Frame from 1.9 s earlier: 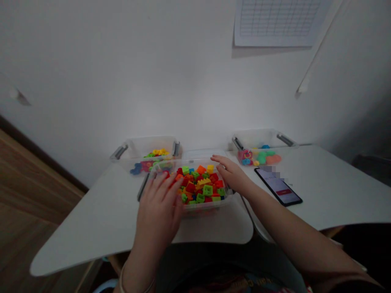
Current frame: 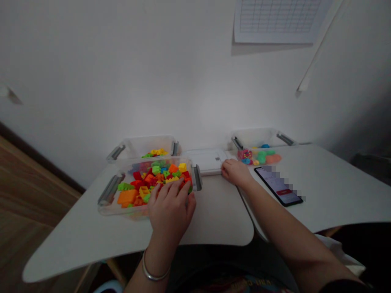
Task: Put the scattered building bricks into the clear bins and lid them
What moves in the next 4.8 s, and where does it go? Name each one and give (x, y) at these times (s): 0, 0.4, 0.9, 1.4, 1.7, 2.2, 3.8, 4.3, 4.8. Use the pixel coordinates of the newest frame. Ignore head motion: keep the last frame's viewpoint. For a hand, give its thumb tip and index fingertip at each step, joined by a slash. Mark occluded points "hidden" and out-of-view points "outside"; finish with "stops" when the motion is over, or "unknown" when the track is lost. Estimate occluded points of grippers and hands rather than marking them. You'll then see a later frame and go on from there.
clear bin of colorful square bricks: (150, 189) (150, 189) (150, 189) (150, 189) (169, 188) (201, 184) (200, 205) (200, 205) (202, 207)
white lid with gray handle: (205, 160) (205, 160) (205, 156) (204, 147) (206, 141) (206, 152) (199, 171) (200, 176) (203, 178)
left hand: (190, 193)/(190, 184) (190, 193)/(190, 184) (190, 193)/(190, 185) (195, 196)/(192, 195) (212, 199)/(209, 196) (208, 199)/(214, 182) (163, 164)/(163, 153) (169, 170)/(171, 164) (168, 178)/(170, 168)
right hand: (224, 169)/(224, 169) (225, 170)/(221, 169) (223, 159)/(222, 161) (230, 150)/(230, 151) (239, 150)/(240, 152) (242, 163)/(243, 166) (237, 171)/(237, 163) (238, 174)/(235, 170) (240, 171)/(237, 168)

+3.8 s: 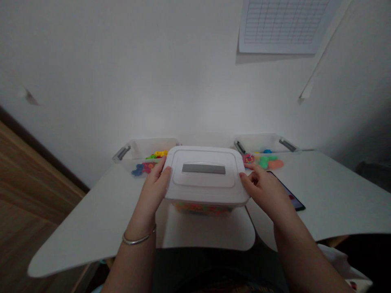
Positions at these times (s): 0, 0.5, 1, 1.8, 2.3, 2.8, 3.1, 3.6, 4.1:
clear bin of colorful square bricks: (203, 207) (203, 207) (206, 209) (208, 210) (208, 210) (208, 210) (208, 211) (209, 209) (168, 208)
white lid with gray handle: (204, 173) (205, 178) (207, 180) (209, 180) (209, 180) (208, 180) (209, 181) (208, 180) (169, 182)
left hand: (169, 165)/(169, 154) (175, 172)/(176, 166) (173, 180)/(175, 170) (175, 181)/(171, 169) (174, 181)/(167, 165) (176, 180)/(173, 162) (179, 183)/(177, 162) (203, 187)/(201, 172) (215, 188)/(214, 173)
right hand: (241, 174)/(241, 167) (241, 178)/(238, 173) (243, 175)/(240, 172) (240, 173)/(236, 165) (241, 175)/(237, 157) unknown

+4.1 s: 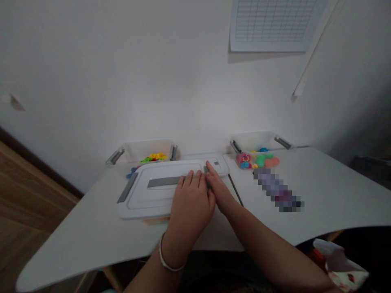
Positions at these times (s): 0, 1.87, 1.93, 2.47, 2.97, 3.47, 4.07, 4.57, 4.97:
clear bin of colorful square bricks: (163, 213) (156, 217) (156, 217) (187, 209) (216, 191) (211, 175) (206, 174) (205, 168) (205, 168)
white lid with gray handle: (164, 186) (153, 187) (155, 187) (186, 205) (215, 185) (211, 171) (206, 169) (202, 161) (202, 161)
white plastic bin lid: (205, 163) (200, 152) (190, 155) (184, 175) (216, 161) (215, 152) (210, 151) (208, 146) (209, 146)
clear bin of gear-shaped pieces: (144, 155) (144, 155) (144, 155) (144, 155) (144, 155) (144, 155) (144, 155) (146, 163) (140, 173)
left hand: (210, 190)/(209, 175) (106, 196)/(105, 181) (106, 195)/(109, 181) (153, 194)/(156, 181) (204, 187)/(200, 175) (197, 169)/(192, 157) (188, 172)/(190, 160) (172, 168)/(163, 155) (161, 175)/(160, 176)
right hand: (207, 172)/(205, 161) (234, 169)/(233, 169) (226, 174)/(226, 175) (216, 197)/(215, 199) (224, 187)/(229, 180) (217, 172)/(219, 166) (221, 170)/(216, 164) (219, 160)/(214, 155) (217, 159)/(214, 155)

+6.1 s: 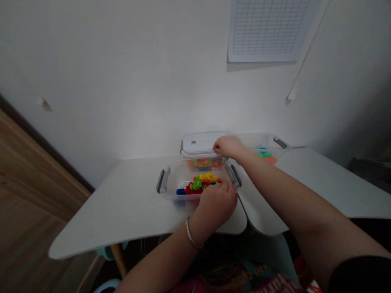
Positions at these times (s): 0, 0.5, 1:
left hand: (234, 195)/(231, 194) (227, 180)/(223, 171) (207, 171)/(196, 153)

